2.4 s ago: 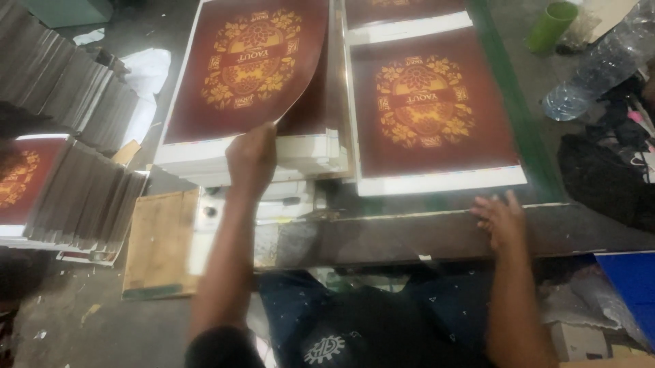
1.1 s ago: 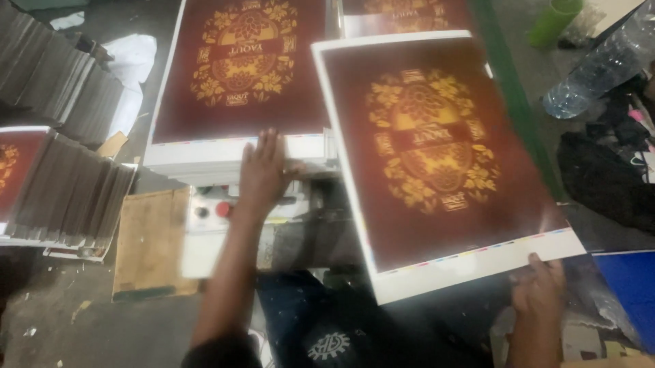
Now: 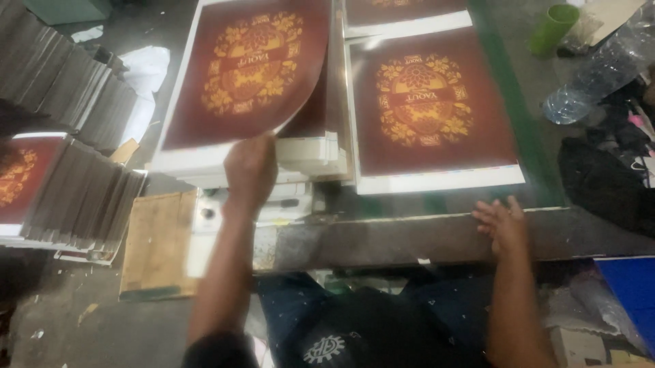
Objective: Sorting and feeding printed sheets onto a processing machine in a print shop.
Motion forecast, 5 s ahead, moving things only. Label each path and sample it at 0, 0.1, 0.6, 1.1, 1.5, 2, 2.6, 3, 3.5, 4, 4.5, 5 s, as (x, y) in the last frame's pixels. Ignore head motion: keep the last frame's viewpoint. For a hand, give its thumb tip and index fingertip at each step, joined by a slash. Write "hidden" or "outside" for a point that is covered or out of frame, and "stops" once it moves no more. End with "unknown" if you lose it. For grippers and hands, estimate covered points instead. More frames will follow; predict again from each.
red sheet with gold emblem: (251, 63) (264, 74) (335, 122) (428, 136) (436, 154) (420, 118) (426, 68) (426, 68) (426, 68) (426, 68) hidden hidden
red sheet with gold emblem: hidden hidden (241, 55) (241, 55) (241, 55) (248, 57) (251, 55) (274, 55) (371, 110) (452, 148) (426, 117) (424, 84)
red sheet with gold emblem: hidden hidden hidden hidden hidden hidden hidden hidden (245, 116) (253, 100) (255, 97) (280, 101)
left hand: (273, 143)/(274, 148) (296, 158)/(294, 163) (404, 246)/(394, 228) (298, 170)/(275, 135) (288, 156)/(277, 137) (270, 136)/(273, 137) (253, 115)/(254, 117) (312, 134)/(311, 135) (356, 217)/(353, 203) (254, 203)/(265, 186) (279, 188)/(275, 179) (307, 201)/(307, 188)
right hand: (495, 200)/(507, 195) (483, 210)/(494, 204) (428, 227)/(417, 221) (520, 250)/(520, 242) (531, 258)/(532, 255) (502, 198)/(502, 196) (516, 235)/(519, 225) (433, 212)/(429, 196) (481, 222)/(483, 207) (556, 258)/(558, 252) (511, 197)/(517, 191) (466, 202)/(471, 193)

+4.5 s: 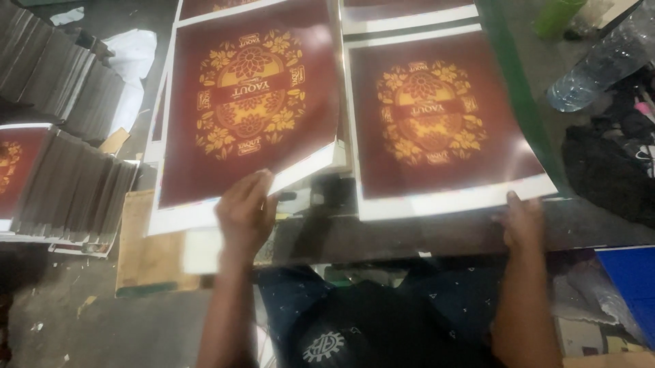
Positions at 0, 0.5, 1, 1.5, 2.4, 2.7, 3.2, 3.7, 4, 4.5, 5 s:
red sheet with gold emblem: (427, 112) (426, 79) (426, 79) (426, 79) hidden hidden hidden hidden hidden hidden hidden
red sheet with gold emblem: (251, 92) (276, 97) (338, 104) (431, 133) (428, 107) (399, 11) (399, 11) (399, 11) (399, 11) (399, 11) hidden
red sheet with gold emblem: hidden (232, 48) (232, 48) (232, 48) (255, 78) (256, 84) (325, 109) (406, 126) (440, 148) (431, 132) (421, 89)
red sheet with gold emblem: hidden hidden hidden hidden hidden hidden (224, 47) (224, 47) (224, 47) (243, 40) (240, 46)
left hand: (276, 186)/(272, 177) (305, 200)/(305, 187) (384, 223)/(376, 196) (286, 160)/(278, 126) (291, 166)/(293, 166) (298, 178)/(298, 172) (410, 244)/(405, 229) (298, 166)/(288, 131) (282, 157)/(275, 136) (258, 121)/(263, 124) (286, 150)/(275, 154)
right hand: (512, 193)/(518, 187) (467, 198)/(471, 189) (442, 220)/(437, 209) (532, 249)/(537, 233) (495, 191)/(500, 184) (485, 176)/(494, 171) (424, 229)/(414, 223) (514, 229)/(518, 216) (543, 252)/(550, 237) (518, 221)/(522, 213) (500, 174)/(503, 170)

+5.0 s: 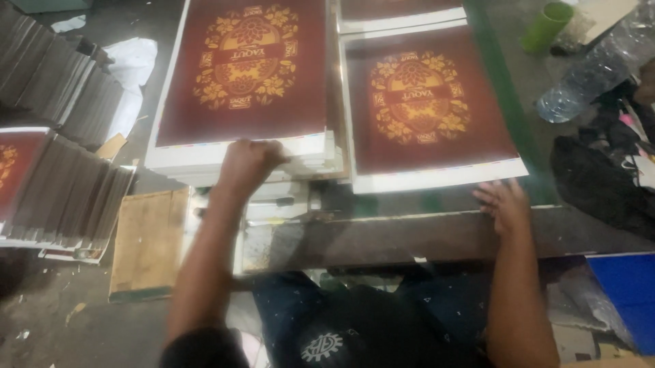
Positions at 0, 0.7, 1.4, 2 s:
red sheet with gold emblem: (246, 58) (296, 92) (408, 130) (433, 141)
red sheet with gold emblem: hidden (189, 70) (189, 70) (254, 63)
left hand: (286, 157)/(276, 161) (374, 214)/(373, 206) (310, 178)/(285, 144) (278, 152)/(282, 153)
right hand: (497, 182)/(500, 178) (413, 223)/(405, 209) (513, 235)/(516, 222) (521, 235)/(521, 233)

